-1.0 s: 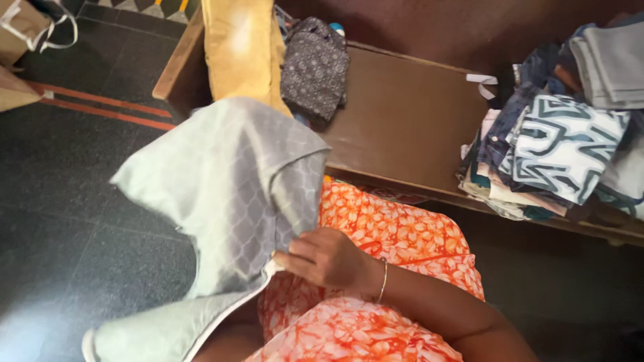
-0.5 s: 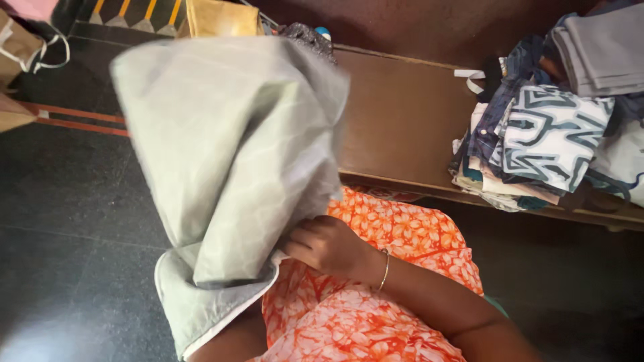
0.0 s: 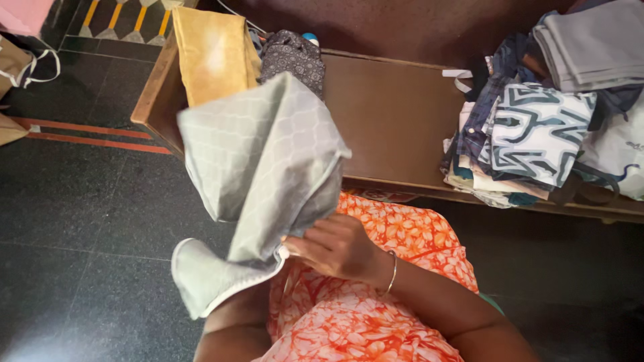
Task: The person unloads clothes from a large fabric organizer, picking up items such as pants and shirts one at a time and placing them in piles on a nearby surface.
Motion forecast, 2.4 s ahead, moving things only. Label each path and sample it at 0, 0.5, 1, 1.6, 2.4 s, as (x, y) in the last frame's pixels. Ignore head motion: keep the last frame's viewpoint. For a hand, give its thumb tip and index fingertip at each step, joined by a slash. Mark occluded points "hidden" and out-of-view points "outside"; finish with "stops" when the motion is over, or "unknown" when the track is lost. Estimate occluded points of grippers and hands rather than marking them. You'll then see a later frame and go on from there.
grey fabric organizer bag with white trim: (260, 181) (327, 177) (389, 144) (377, 170) (360, 160)
left hand: (271, 142)/(266, 125) (280, 152)/(276, 134) (285, 156)/(287, 128) (308, 154)/(266, 139) (308, 153)/(307, 148)
right hand: (291, 251)/(287, 241) (460, 144)/(467, 135) (550, 145)/(563, 127) (478, 184)/(476, 171) (409, 205)/(419, 188)

